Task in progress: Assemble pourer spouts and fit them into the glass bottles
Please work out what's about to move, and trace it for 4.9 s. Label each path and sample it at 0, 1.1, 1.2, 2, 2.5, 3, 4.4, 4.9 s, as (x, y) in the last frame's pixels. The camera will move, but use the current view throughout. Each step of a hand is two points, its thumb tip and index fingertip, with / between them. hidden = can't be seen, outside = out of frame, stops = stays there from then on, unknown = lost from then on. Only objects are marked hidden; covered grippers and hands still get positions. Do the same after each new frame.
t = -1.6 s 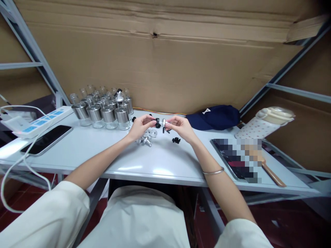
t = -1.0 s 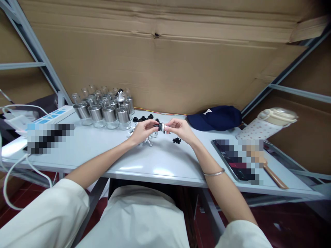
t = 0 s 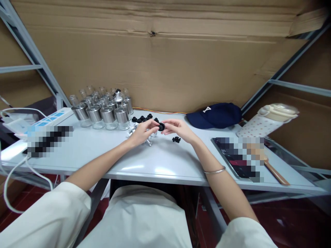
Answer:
left hand: (159, 128)/(159, 127) (159, 131)/(157, 125) (159, 132)/(157, 124) (158, 135)/(157, 125) (157, 135)/(154, 127) (158, 131)/(157, 123) (163, 135)/(165, 127) (160, 130)/(162, 122)
right hand: (163, 126)/(161, 125) (161, 131)/(158, 126) (160, 132)/(157, 126) (161, 135)/(158, 130) (161, 135)/(158, 130) (159, 132)/(164, 125) (165, 121)/(164, 127) (168, 132)/(161, 131)

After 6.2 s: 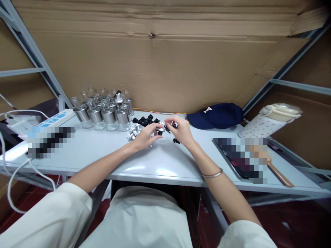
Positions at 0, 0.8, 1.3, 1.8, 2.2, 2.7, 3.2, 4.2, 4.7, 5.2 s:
small black spout flap: (168, 129) (163, 139) (169, 124) (160, 137) (165, 136) (168, 124) (162, 120) stops
right hand: (167, 123)/(165, 124) (164, 136)/(164, 137) (169, 120)/(163, 119) (165, 134)/(161, 134) (168, 138)/(165, 140) (170, 125)/(167, 124) (166, 123)/(163, 122) (167, 122)/(163, 120) (167, 123)/(163, 121) (162, 126)/(163, 131)

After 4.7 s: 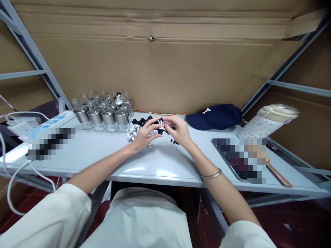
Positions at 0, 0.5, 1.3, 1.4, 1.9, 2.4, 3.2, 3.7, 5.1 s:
left hand: (162, 135)/(164, 127) (161, 137)/(163, 129) (162, 140)/(163, 133) (161, 140)/(163, 132) (161, 138)/(164, 134) (161, 140)/(165, 135) (161, 133)/(160, 124) (156, 126)/(159, 124) (157, 128)/(161, 125)
right hand: (166, 124)/(162, 122) (161, 127)/(163, 132) (161, 126)/(165, 138) (161, 125)/(164, 137) (161, 126)/(163, 135) (161, 127)/(165, 136) (161, 126)/(160, 125) (161, 125)/(160, 126) (160, 128)/(160, 127)

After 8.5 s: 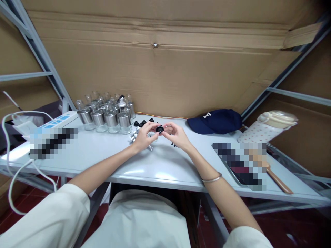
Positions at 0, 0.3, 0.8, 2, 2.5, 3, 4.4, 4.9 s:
silver pourer spout: (160, 127) (160, 128) (160, 129) (175, 118) (179, 115) (180, 126) (173, 139) (173, 142)
black round stopper: (160, 130) (160, 130) (160, 132) (173, 122) (176, 120) (175, 134) (171, 145) hidden
small black spout flap: hidden hidden hidden (176, 111) (180, 106) (186, 115) (175, 130) (174, 134)
glass bottle with steel sleeve: (112, 121) (112, 121) (112, 121) (110, 120) (119, 134) (167, 161) (166, 166) (165, 166)
left hand: (158, 133)/(162, 126) (158, 132)/(162, 127) (158, 134)/(163, 128) (112, 106)/(108, 97) (122, 120)/(115, 109) (172, 150)/(164, 124) (175, 152)/(170, 135) (176, 152)/(170, 141)
right hand: (162, 133)/(163, 129) (162, 134)/(161, 128) (162, 136)/(163, 130) (171, 121)/(167, 121) (177, 118)/(172, 116) (181, 136)/(171, 124) (166, 149)/(170, 141) (173, 147)/(170, 147)

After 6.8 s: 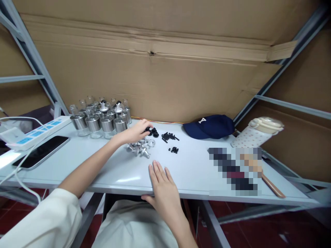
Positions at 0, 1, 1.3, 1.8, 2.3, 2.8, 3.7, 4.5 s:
silver pourer spout: hidden (163, 167) (163, 167) (163, 161) (161, 156) (162, 157) stops
black round stopper: (148, 130) (155, 166) (154, 167) (156, 164) hidden hidden hidden hidden
left hand: (148, 133)/(153, 131) (158, 167)/(161, 165) (159, 168)/(160, 166) (161, 169)/(159, 167) (161, 166)/(167, 163) (162, 168)/(168, 164) (162, 170)/(168, 166) (163, 172)/(168, 166)
right hand: (143, 197)/(147, 167) (155, 193)/(149, 171) (156, 177)/(158, 179) (160, 168)/(167, 167) (180, 156)/(178, 154) (173, 156)/(174, 146) (176, 154)/(173, 153) (175, 153)/(173, 152)

